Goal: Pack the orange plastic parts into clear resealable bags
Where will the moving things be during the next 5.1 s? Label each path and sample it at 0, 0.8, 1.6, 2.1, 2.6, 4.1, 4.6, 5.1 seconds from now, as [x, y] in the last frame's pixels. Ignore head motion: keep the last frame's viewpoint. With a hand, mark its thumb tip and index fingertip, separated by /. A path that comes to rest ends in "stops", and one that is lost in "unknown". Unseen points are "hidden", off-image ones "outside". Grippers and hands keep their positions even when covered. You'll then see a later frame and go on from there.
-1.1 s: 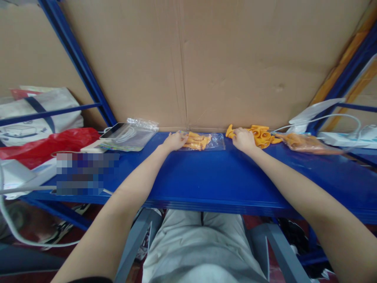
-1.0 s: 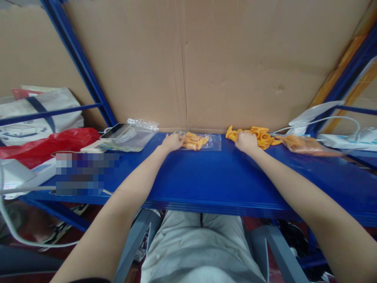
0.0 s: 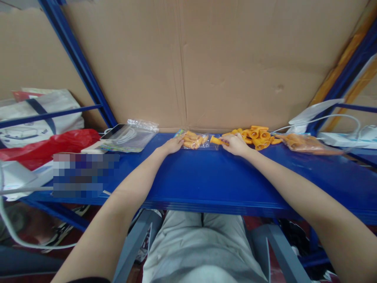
clear resealable bag of orange parts: [198, 141] [206, 144] [213, 145] [210, 145] [207, 144] [204, 145] [205, 147] [207, 147]
orange plastic horn-shaped part: [220, 141] [212, 143] [217, 146] [217, 148] [211, 145] [208, 147] hidden hidden
left hand: [184, 140]/[186, 134] [195, 140]/[197, 138] [201, 144]/[205, 143] [193, 137]/[196, 133] [192, 135]/[194, 133] [187, 133]/[187, 134] [192, 138]/[192, 136] [193, 139]/[194, 141]
right hand: [223, 143]/[218, 140] [215, 146]/[213, 147] [221, 137]/[222, 143] [217, 142]/[223, 149] [221, 142]/[223, 143] [217, 150]/[227, 154] [213, 152]/[217, 152] [223, 141]/[225, 145]

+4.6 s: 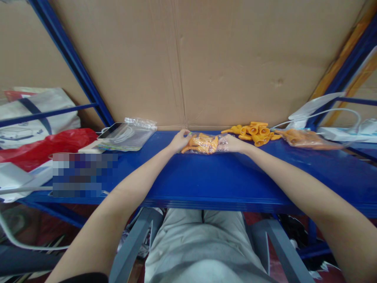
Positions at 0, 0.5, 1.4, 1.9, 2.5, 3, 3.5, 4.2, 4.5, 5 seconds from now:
clear resealable bag of orange parts: [204, 144] [206, 144] [202, 152] [205, 154] stops
right hand: [212, 149]/[216, 149] [222, 137]/[223, 142] [226, 129]/[228, 134] [219, 139]/[221, 139] [217, 136]/[219, 137] [217, 138]/[219, 136] stops

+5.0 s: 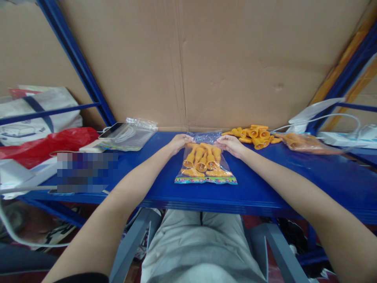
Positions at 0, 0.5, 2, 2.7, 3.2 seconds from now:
left hand: [195, 140]/[192, 139] [192, 139]/[190, 137] [186, 139]/[190, 140] stops
right hand: [215, 141]/[219, 140] [218, 141]/[221, 139] [205, 133]/[211, 138] [192, 124]/[199, 130] [190, 131]/[202, 138]

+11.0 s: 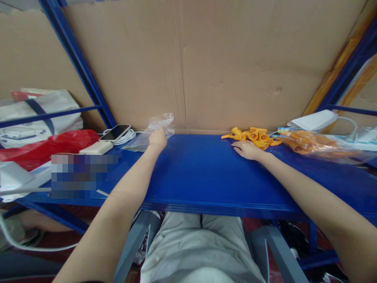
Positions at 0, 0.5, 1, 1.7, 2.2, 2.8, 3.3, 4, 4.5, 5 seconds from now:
stack of empty clear bags: [147, 135] [150, 137] [135, 139] [139, 138] stops
clear resealable bag with colorful header: hidden hidden [139, 128] [179, 102] [193, 137] [192, 140] [191, 141] [190, 142] [188, 141] [182, 143]
orange plastic horn-shaped part: [232, 136] [232, 136] [232, 136] [232, 136] [232, 136] [232, 136] [232, 134] [222, 141] [213, 141] [213, 142]
left hand: [161, 135]/[163, 130] [163, 145]/[165, 145] [152, 139]/[152, 134] [173, 131]/[186, 123] [180, 146]/[189, 149] [180, 146]/[182, 151] [179, 143]/[184, 148] [180, 143]/[181, 140] [183, 147]/[183, 141] [184, 144]/[190, 136]
right hand: [234, 147]/[229, 146] [234, 147]/[229, 146] [234, 147]/[229, 146] [234, 147]/[229, 146] [235, 143]/[231, 143] [236, 144]/[239, 140] [237, 140]/[237, 135] [228, 142]/[227, 138] [219, 138]/[217, 136] [219, 139]/[217, 136]

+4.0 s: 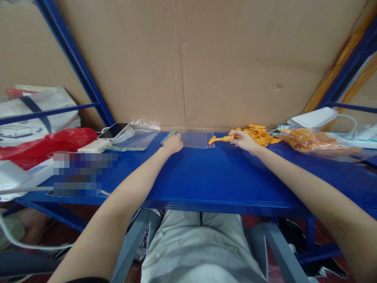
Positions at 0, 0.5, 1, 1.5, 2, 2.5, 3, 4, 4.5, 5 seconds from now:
clear resealable bag with colorful header: [190, 140] [188, 139] [182, 141] [180, 141] [179, 141] [186, 139] [190, 139] [205, 144] [209, 142] [205, 145]
orange plastic horn-shaped part: [222, 139] [213, 139] [212, 140] [211, 144] [209, 145] [209, 140] [211, 143] [199, 142] [200, 143] [196, 147]
left hand: [179, 141]/[180, 139] [182, 145]/[183, 140] [183, 142]/[189, 134] [199, 148]/[193, 149] [197, 149]/[193, 149] [201, 147]/[202, 144] [204, 145]/[204, 144] [185, 140]/[187, 136] [187, 140]/[187, 136] [190, 141]/[190, 136]
right hand: [228, 140]/[227, 136] [219, 136]/[217, 134] [219, 137]/[216, 134] [215, 145]/[216, 141] [214, 150]/[213, 145] [211, 145]/[210, 141] [205, 146]/[205, 144] [206, 146]/[205, 143] [207, 147]/[205, 142] [206, 153]/[202, 146]

